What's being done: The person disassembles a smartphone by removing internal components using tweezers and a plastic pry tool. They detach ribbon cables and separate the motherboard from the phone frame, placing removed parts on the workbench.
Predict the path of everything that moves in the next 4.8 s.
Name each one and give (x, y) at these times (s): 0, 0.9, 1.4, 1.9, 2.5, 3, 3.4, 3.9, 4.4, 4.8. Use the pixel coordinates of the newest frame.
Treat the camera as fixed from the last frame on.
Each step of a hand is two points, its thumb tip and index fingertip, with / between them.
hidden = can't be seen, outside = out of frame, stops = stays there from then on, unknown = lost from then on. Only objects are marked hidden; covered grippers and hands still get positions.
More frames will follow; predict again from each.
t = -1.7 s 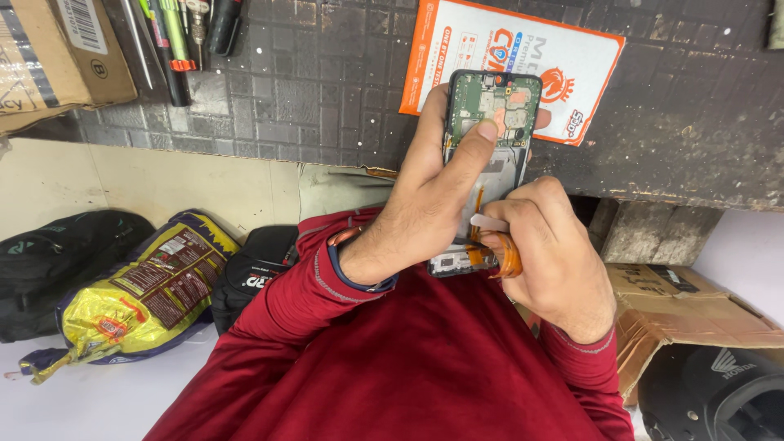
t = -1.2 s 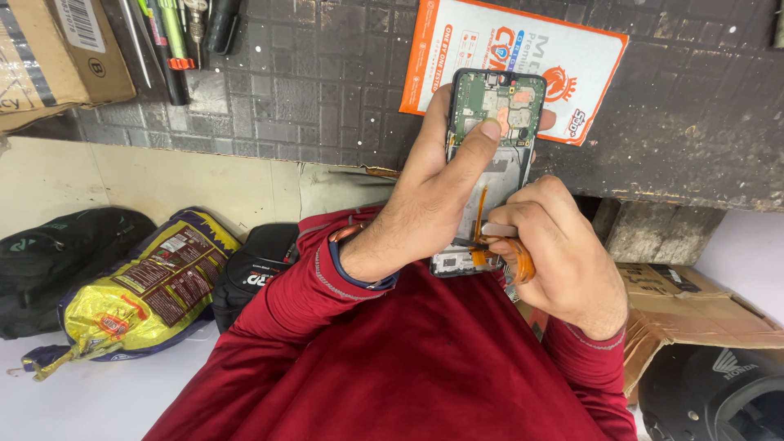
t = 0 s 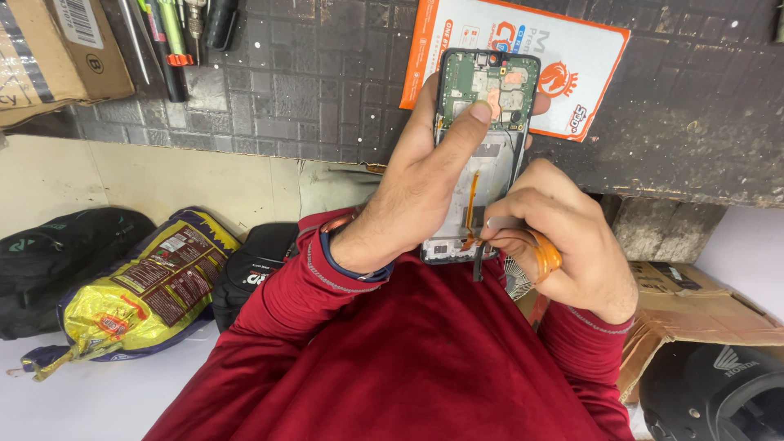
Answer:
opened smartphone frame: (480, 157) (455, 140) (464, 140) (464, 141) (458, 160) (457, 155) (465, 156) (499, 199) (540, 182) (574, 163)
metal tweezers: (481, 255) (697, 89) (695, 70) stops
thin black cable: hidden (458, 229) (467, 225) (496, 240) (779, 267) outside outside stops
left hand: (479, 106)/(499, 83) (428, 74)/(512, 59) (446, 72)/(512, 67) (461, 87)/(489, 53) (469, 112)/(494, 74) (464, 105)/(491, 66) (475, 108)/(503, 77) (526, 154)/(530, 120) (495, 189)/(565, 125) (506, 218)/(584, 127)
right hand: (499, 233)/(496, 220) (656, 151)/(673, 103) (541, 242)/(574, 226) (491, 249)/(508, 258) (755, 233)/(754, 233) outside unknown

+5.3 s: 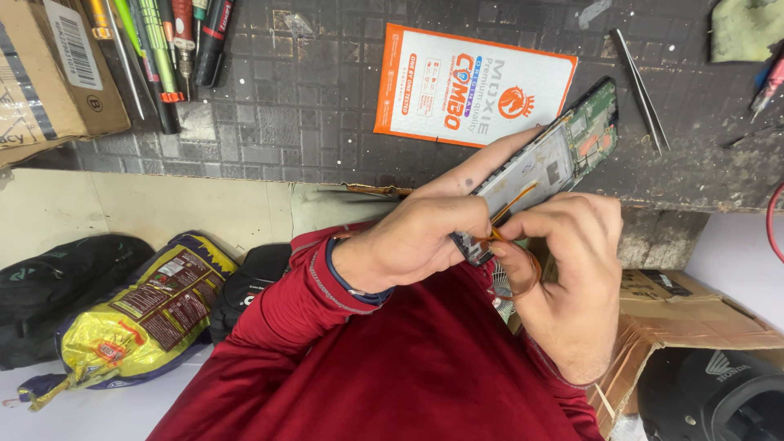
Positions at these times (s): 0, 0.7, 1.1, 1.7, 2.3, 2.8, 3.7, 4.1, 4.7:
opened smartphone frame: (539, 172) (536, 164) (541, 167) (535, 166) (536, 178) (531, 176) (544, 188) (540, 196) (535, 199)
left hand: (485, 228)/(549, 136) (483, 227)/(546, 127) (482, 234)/(551, 132) (485, 228)/(545, 131) (478, 232)/(544, 145) (473, 230)/(539, 145) (482, 238)/(545, 156) (485, 244)/(550, 168) (492, 232)/(543, 168)
right hand: (488, 244)/(511, 227) (485, 229)/(505, 216) (494, 225)/(507, 230) (477, 237)/(497, 223) (484, 239)/(504, 234) (490, 246)/(508, 240) (507, 277)/(522, 226) (518, 240)/(518, 221) (528, 226)/(547, 222)

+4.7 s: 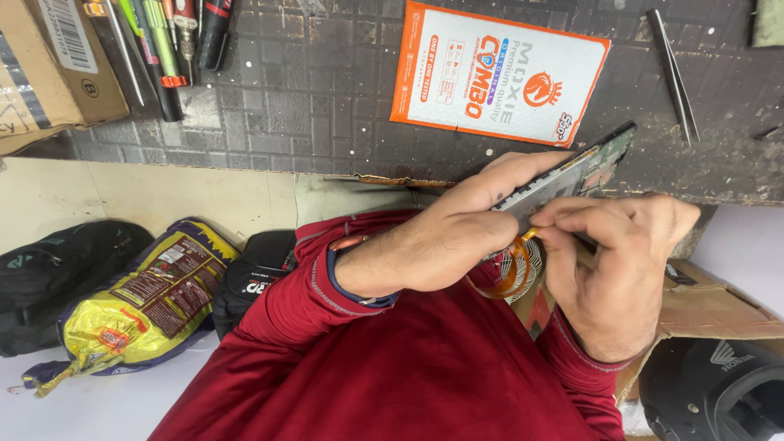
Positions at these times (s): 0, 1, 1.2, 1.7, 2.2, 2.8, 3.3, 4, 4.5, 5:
opened smartphone frame: (554, 191) (556, 188) (563, 182) (557, 183) (546, 159) (539, 158) (534, 165) (536, 167) (530, 160) (535, 166)
left hand: (507, 225)/(562, 159) (501, 229)/(546, 161) (498, 234)/(546, 161) (496, 228)/(555, 142) (492, 207)/(536, 127) (489, 203)/(531, 124) (492, 205)/(544, 122) stops
right hand: (544, 218)/(566, 215) (532, 203)/(584, 200) (537, 198)/(564, 205) (568, 211)/(589, 213) (490, 261)/(522, 212) (498, 245)/(513, 229) (511, 245)/(508, 231) (500, 236)/(507, 234) (502, 239)/(502, 230) (501, 241)/(501, 233)

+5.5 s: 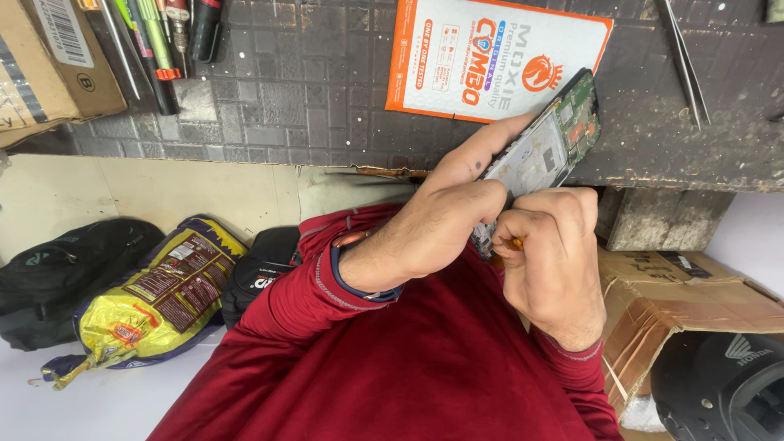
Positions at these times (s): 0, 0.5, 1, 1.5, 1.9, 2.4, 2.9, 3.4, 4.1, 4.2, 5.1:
opened smartphone frame: (537, 159) (538, 160) (539, 159) (540, 160) (537, 159) (514, 131) (484, 78) (505, 110) (479, 143) (478, 151) (497, 150)
metal tweezers: (686, 60) (686, 60) (686, 60) (686, 60) (686, 60) (686, 60) (628, 61) (749, 75) (748, 279) (735, 295) (591, 370)
left hand: (493, 199)/(544, 117) (493, 201)/(547, 118) (494, 201)/(545, 116) (485, 199)/(544, 119) (478, 198)/(542, 111) (442, 187)/(501, 82) (380, 189)/(485, 85) (395, 210)/(542, 42) (388, 264)/(540, 94) (385, 272)/(536, 114) (404, 282)/(555, 153)
right hand: (511, 236)/(504, 228) (509, 236)/(505, 230) (510, 235)/(505, 230) (502, 237)/(521, 227) (498, 238)/(539, 210) (520, 215)/(548, 181) (629, 75)/(653, 59) (720, 97)/(719, 88) (718, 266)/(726, 234) (699, 271)/(711, 251) (561, 327)/(611, 327)

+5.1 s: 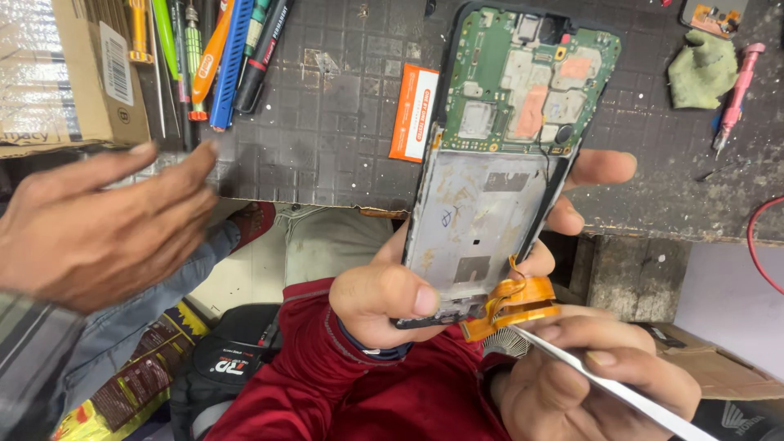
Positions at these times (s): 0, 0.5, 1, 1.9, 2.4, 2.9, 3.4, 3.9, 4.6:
opened smartphone frame: (500, 169) (516, 178) (516, 171) (477, 179) (518, 194) (529, 204) (472, 201) (464, 200) (443, 198)
metal tweezers: (606, 386) (631, 390) (644, 382) (633, 382) (644, 119) (659, 37) stops
blue utility knife: (232, 64) (232, 64) (232, 64) (232, 64) (232, 64) (232, 64) (232, 64) (228, 89) (199, 49)
orange toothbrush: (214, 49) (214, 49) (214, 49) (214, 49) (214, 49) (214, 49) (214, 49) (214, 49) (195, 35)
left hand: (424, 285)/(543, 181) (439, 306)/(552, 187) (457, 290)/(550, 160) (416, 282)/(509, 165) (170, 259)/(188, 226) (388, 293)/(450, 256) (427, 268)/(529, 153) (427, 258)/(516, 159) (406, 255)/(479, 170)
right hand: (566, 359)/(612, 358) (547, 333)/(592, 345) (545, 314)/(588, 319) (571, 371)/(602, 347) (624, 147)/(638, 136) (437, 125)/(431, 80) (290, 63)/(256, 40) (262, 78)/(243, 59) (237, 51)/(221, 34)

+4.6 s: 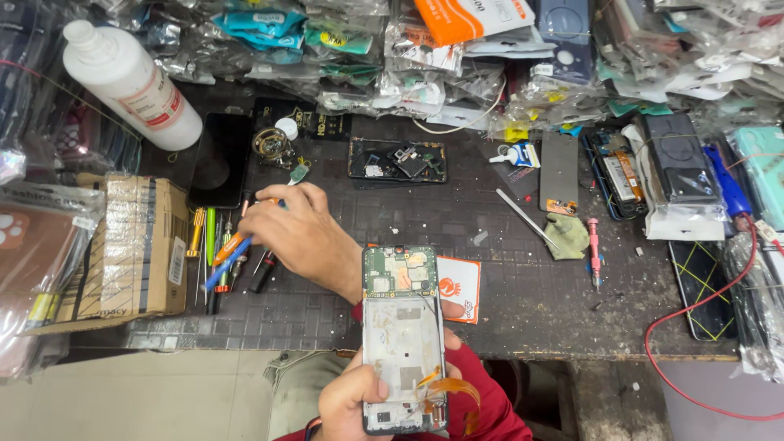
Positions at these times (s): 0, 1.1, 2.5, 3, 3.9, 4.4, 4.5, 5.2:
opened smartphone frame: (403, 336) (381, 321) (396, 258) (393, 259) (391, 259) stops
blue utility knife: (238, 250) (381, 165) (551, 363) (529, 358) (517, 366) (477, 383) (474, 382) (519, 344)
orange toothbrush: (235, 241) (260, 219) stops
left hand: (375, 387)/(431, 311) (352, 374)/(408, 284) (404, 311)/(422, 240) (402, 310)/(422, 240) (405, 313)/(422, 244) (408, 312)/(425, 247) (409, 314)/(426, 266) (402, 318)/(391, 320)
right hand: (253, 239)/(244, 231) (384, 141)/(367, 144) (509, 339)/(516, 331) (469, 328)/(498, 327) (465, 323)/(495, 331) (450, 321)/(476, 345) (450, 319)/(474, 343) (461, 316)/(489, 325)

